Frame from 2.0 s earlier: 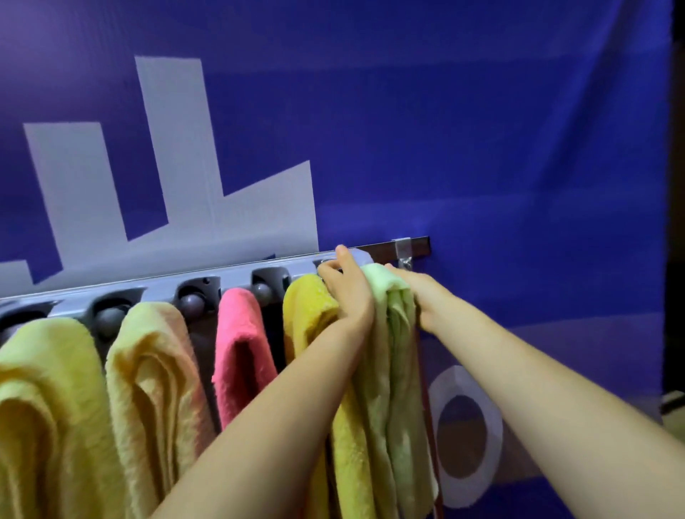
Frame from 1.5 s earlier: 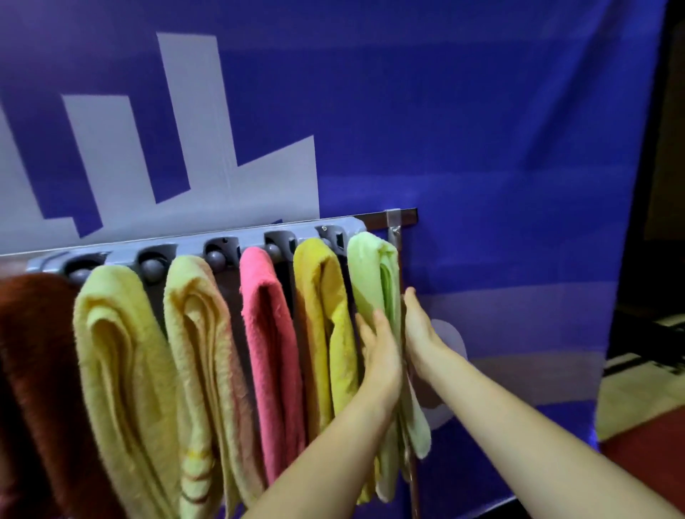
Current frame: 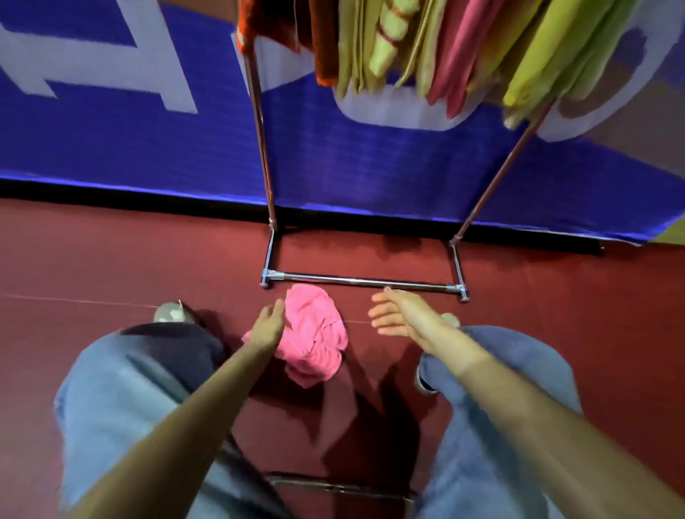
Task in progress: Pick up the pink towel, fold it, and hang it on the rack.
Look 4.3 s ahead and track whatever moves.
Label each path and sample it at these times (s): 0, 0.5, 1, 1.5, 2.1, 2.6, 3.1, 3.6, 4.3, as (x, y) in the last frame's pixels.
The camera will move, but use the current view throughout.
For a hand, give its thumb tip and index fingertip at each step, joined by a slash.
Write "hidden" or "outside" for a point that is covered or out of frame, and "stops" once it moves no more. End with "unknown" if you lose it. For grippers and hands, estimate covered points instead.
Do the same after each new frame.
pink towel: (310, 334) (310, 334) (309, 333) (319, 313) (339, 303) (359, 367) (350, 397) (327, 335) (341, 401)
left hand: (282, 301)/(286, 311) (300, 329)/(293, 330) (279, 328)/(261, 339) (319, 287)/(322, 296) (361, 280)/(340, 246) (358, 343)/(369, 352) (354, 338)/(371, 356) (297, 216)/(337, 257) (362, 352)/(362, 344)
right hand: (382, 287)/(370, 302) (364, 292)/(355, 304) (371, 311)/(364, 317) (379, 295)/(370, 298) (354, 262)/(346, 290) (366, 332)/(369, 309) (370, 380)/(374, 351) (373, 382)/(389, 397) (394, 334)/(375, 362)

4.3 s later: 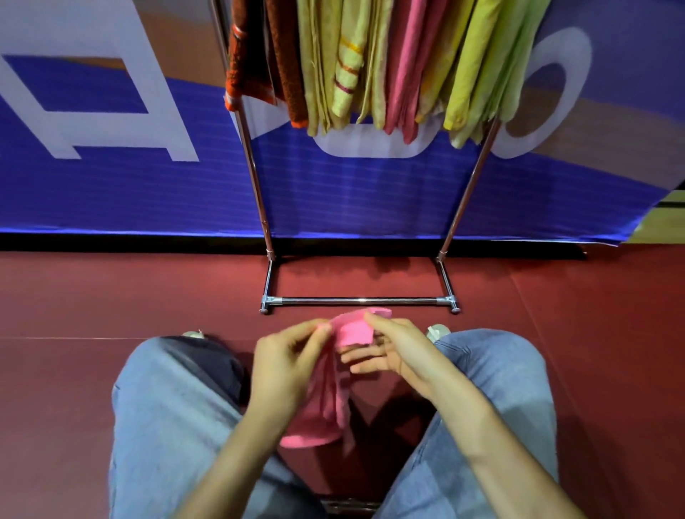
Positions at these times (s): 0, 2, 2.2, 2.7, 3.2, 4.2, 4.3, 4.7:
pink towel: (324, 385) (330, 400) (327, 398) (329, 349) (360, 224) (335, 341) (334, 345) (330, 344)
left hand: (330, 326)/(332, 323) (313, 340)/(332, 351) (301, 334)/(322, 341) (267, 270)/(281, 282) (220, 116)/(247, 128) (322, 235)/(329, 232) (332, 250)/(342, 238) (329, 271)/(337, 253)
right hand: (357, 312)/(341, 335) (338, 372)/(351, 387) (342, 387)/(357, 398) (392, 287)/(407, 301) (447, 68)/(459, 81) (350, 242)/(347, 260) (340, 247)/(329, 263) (370, 235)/(319, 269)

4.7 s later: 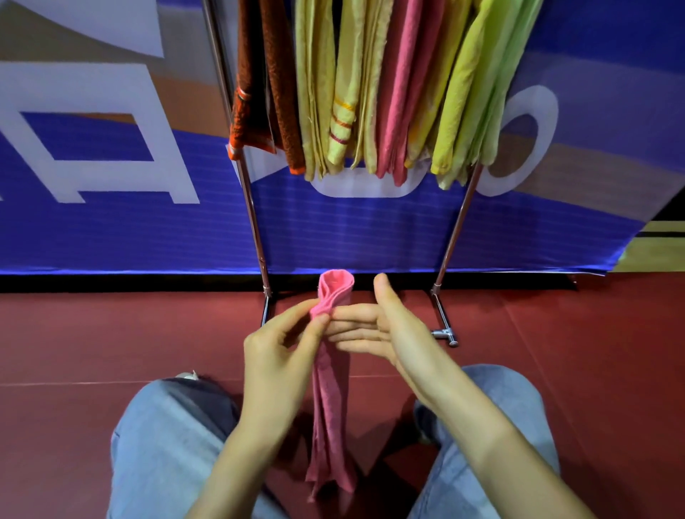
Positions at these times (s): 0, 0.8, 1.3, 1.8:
pink towel: (332, 385) (332, 398) (340, 414) (295, 313)
left hand: (330, 313)/(338, 296) (299, 319)/(311, 314) (358, 309)/(351, 311) (258, 98)/(261, 125)
right hand: (368, 278)/(320, 311) (343, 337)/(372, 316) (334, 359)/(367, 340) (337, 403)/(332, 392)

